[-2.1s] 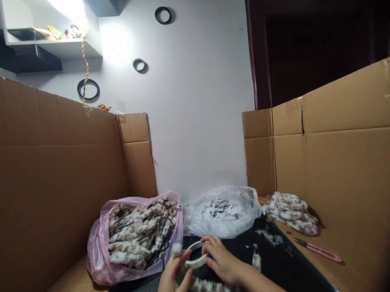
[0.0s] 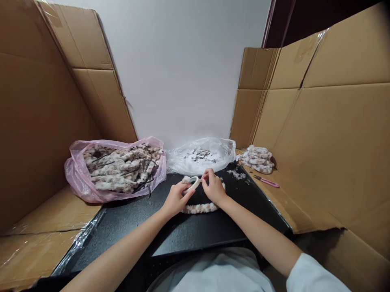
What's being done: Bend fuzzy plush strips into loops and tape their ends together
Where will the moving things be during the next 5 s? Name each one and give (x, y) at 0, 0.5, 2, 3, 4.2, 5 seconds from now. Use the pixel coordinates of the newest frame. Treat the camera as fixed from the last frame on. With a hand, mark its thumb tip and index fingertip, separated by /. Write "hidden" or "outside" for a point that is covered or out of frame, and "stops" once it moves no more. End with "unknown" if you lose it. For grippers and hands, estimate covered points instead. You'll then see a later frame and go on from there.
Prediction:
white tape roll: (192, 185) (193, 186) (187, 185) (185, 185) (177, 187) (177, 187)
strip of white tape: hidden (208, 187) (194, 182) (190, 184) (200, 180) (199, 182)
left hand: (194, 190)/(194, 191) (193, 191)/(192, 195) (185, 187)/(186, 192) (186, 183)/(180, 190) (204, 188)/(192, 195) (198, 181)/(195, 187)
right hand: (204, 180)/(203, 176) (221, 184)/(226, 180) (194, 186)/(193, 180) (193, 186)/(196, 191) (201, 183)/(212, 151) (200, 184)/(202, 160)

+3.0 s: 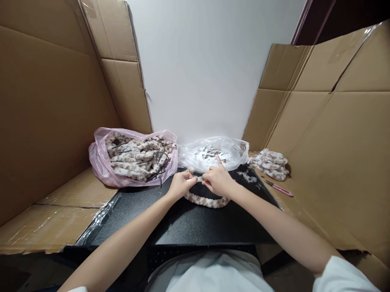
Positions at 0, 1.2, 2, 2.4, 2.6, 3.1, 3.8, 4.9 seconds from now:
fuzzy white and brown plush strip: (207, 202) (212, 199) (212, 200) (210, 200) (210, 200) (209, 199) (209, 198) (229, 196)
white tape roll: (194, 180) (185, 181) stops
strip of white tape: (200, 179) (211, 177) (210, 179) (203, 178) (206, 177) (205, 177) (206, 175) (218, 191)
left hand: (196, 178)/(190, 185) (214, 186)/(201, 190) (209, 177)/(205, 183) (207, 175)/(201, 179) (207, 176)/(202, 179) (207, 177)/(206, 178) (205, 173)/(203, 176) (217, 188)/(215, 191)
right hand: (203, 182)/(206, 187) (212, 180)/(226, 149) (210, 181)/(215, 157) (207, 180)/(208, 185) (206, 178)/(206, 184) (207, 176)/(209, 185) (205, 177)/(205, 184) (216, 185)/(220, 188)

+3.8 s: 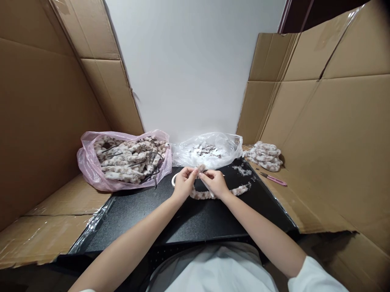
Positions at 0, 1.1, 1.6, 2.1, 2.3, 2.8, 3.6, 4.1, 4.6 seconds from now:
fuzzy white and brown plush strip: (204, 195) (224, 191) (219, 190) (215, 189) (216, 189) (211, 192) (206, 194) (200, 203) (199, 202)
strip of white tape: (200, 172) (213, 187) (208, 174) (208, 174) (210, 175) (211, 174) (208, 181) (210, 187) (203, 193)
left hand: (199, 170)/(197, 174) (211, 184)/(210, 188) (209, 189)/(211, 190) (207, 188)/(211, 187) (208, 187)/(210, 188) (211, 183)/(208, 185) (209, 183)/(205, 191) (209, 185)/(201, 189) (209, 185)/(199, 191)
right hand: (199, 174)/(200, 181) (210, 181)/(215, 184) (205, 178)/(208, 179) (207, 176)/(208, 180) (207, 176)/(209, 180) (208, 179)/(210, 182) (209, 186)/(206, 189) (210, 189)/(207, 192) (211, 190)/(210, 181)

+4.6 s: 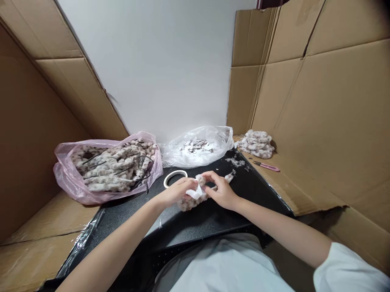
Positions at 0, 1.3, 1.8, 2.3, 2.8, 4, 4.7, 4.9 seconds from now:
fuzzy white and brown plush strip: (191, 203) (191, 197) (197, 195) (203, 193) (206, 192) (200, 194) (193, 199) (194, 200)
strip of white tape: (195, 192) (197, 196) (198, 193) (197, 194) (199, 177) (199, 173) (199, 179) (201, 183)
right hand: (203, 187)/(201, 179) (197, 192)/(193, 181) (197, 186)/(196, 180) (205, 194)/(197, 183) (199, 181)/(197, 167) (200, 179)/(200, 170) (203, 181)/(202, 179) (206, 184)/(203, 185)

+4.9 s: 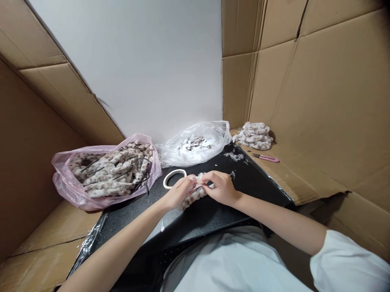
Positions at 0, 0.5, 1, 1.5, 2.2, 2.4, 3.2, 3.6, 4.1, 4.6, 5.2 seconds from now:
fuzzy white and brown plush strip: (192, 199) (187, 202) (187, 202) (186, 203) (184, 205) (184, 205) (186, 202) (185, 207) (187, 212) (190, 213) (191, 205)
strip of white tape: (199, 181) (191, 184) (195, 183) (198, 186) (195, 185) (194, 185) (206, 190) (207, 190) (207, 191) (209, 189) (207, 185)
left hand: (199, 177)/(194, 186) (196, 177)/(193, 188) (197, 179)/(192, 190) (200, 182)/(192, 195) (199, 183)/(190, 194) (199, 186)/(189, 194) (197, 181)/(195, 177) (196, 180)/(194, 185) (195, 195)/(198, 195) (195, 200)/(200, 200) (193, 190)/(199, 191)
right hand: (204, 182)/(201, 183) (200, 184)/(199, 175) (203, 180)/(200, 175) (205, 181)/(201, 183) (201, 184)/(198, 186) (201, 184)/(200, 188) (202, 181)/(206, 187) (200, 186)/(208, 189) (200, 193)/(207, 194) (203, 191)/(209, 194) (202, 187)/(208, 189)

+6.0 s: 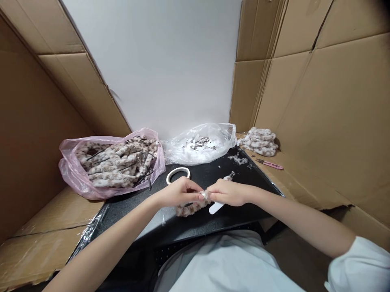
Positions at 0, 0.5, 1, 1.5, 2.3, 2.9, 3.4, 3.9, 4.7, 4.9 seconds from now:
fuzzy white and brown plush strip: (188, 210) (192, 216) (198, 214) (200, 220) stops
pink utility knife: (270, 164) (270, 164) (268, 162) (266, 160) (221, 181) (221, 188) stops
strip of white tape: (215, 207) (216, 195) (212, 182) (207, 185) (209, 171) hidden hidden hidden hidden hidden
left hand: (205, 197)/(207, 201) (208, 193)/(204, 200) (204, 180)/(208, 177) (210, 190)/(214, 178) (209, 182)/(212, 175) (211, 184)/(212, 172) (214, 187)/(214, 174) (215, 187)/(215, 175) (217, 190)/(217, 180) (215, 187)/(217, 180)
right hand: (210, 197)/(218, 202) (206, 191)/(216, 194) (250, 160)/(253, 161) (268, 161)/(270, 163) (221, 182)/(219, 183) (218, 187)/(221, 188) (216, 188)/(224, 190) stops

